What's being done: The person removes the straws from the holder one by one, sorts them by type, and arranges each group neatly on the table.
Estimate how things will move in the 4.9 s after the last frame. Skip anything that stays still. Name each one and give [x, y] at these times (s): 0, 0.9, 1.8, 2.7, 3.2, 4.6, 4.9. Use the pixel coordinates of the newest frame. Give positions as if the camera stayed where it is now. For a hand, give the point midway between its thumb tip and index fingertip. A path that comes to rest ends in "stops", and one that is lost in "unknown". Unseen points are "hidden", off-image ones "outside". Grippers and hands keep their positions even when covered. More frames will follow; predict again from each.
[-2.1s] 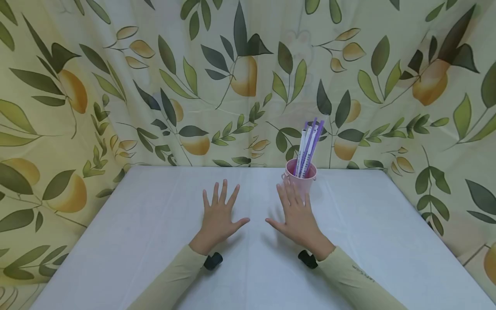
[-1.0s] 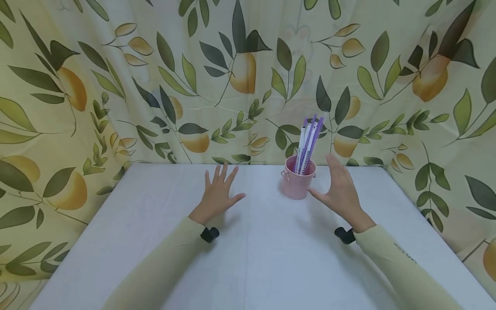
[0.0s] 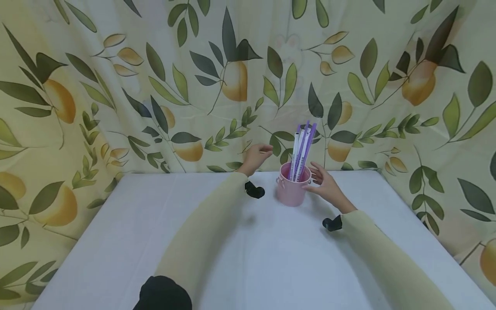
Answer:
white paper-wrapped straw: [295, 158] [295, 158] [302, 161] [293, 151] [289, 132] [221, 199] [218, 209]
left hand: [281, 150] [303, 152] [309, 160] [302, 145] [297, 121] [232, 183] [228, 193]

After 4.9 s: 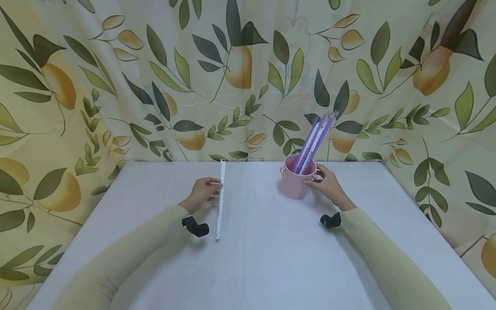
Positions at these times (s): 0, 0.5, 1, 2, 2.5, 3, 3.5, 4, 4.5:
left hand: [231, 183] [230, 189] [230, 190] [231, 191] [230, 191] [229, 188] [232, 177] [242, 170] [262, 159]

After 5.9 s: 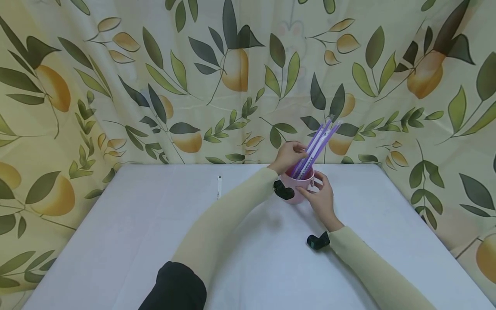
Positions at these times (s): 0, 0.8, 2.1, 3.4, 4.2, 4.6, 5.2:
purple straw in clear wrapper: [307, 151] [307, 150] [299, 127] [233, 148] [189, 173] [181, 188] [176, 198]
left hand: [315, 151] [317, 155] [306, 131] [243, 145] [198, 168] [190, 180] [187, 192]

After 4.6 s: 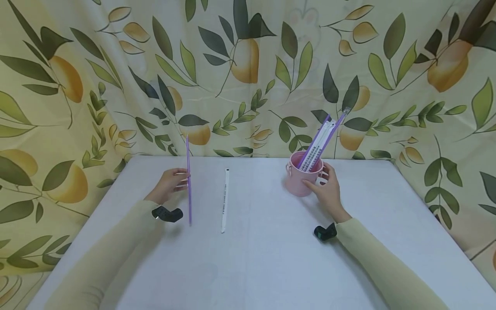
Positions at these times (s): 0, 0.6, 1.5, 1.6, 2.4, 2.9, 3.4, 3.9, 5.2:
purple straw in clear wrapper: [189, 181] [185, 190] [178, 192] [178, 194] [181, 199] stops
left hand: [199, 173] [195, 185] [189, 189] [189, 189] [184, 170] [199, 155] [215, 144] [242, 139] [316, 149]

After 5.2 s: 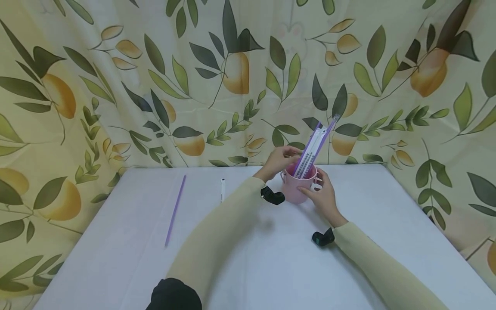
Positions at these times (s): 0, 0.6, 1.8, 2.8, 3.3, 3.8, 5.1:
white paper-wrapped straw: hidden hidden [318, 157] [310, 127] [294, 128] [265, 146] [210, 198]
left hand: [308, 155] [319, 158] [322, 168] [318, 130] [304, 126] [277, 144] [221, 189]

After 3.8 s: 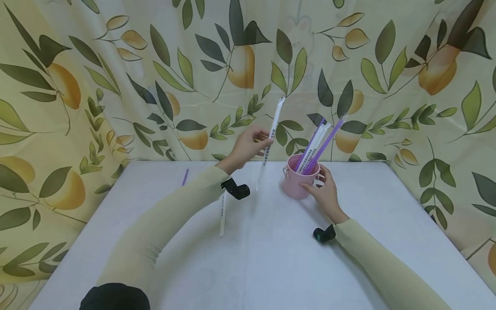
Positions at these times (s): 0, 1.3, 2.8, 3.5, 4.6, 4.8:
white paper-wrapped straw: [270, 142] [212, 193] [213, 202] stops
left hand: [282, 140] [224, 184] [225, 194] stops

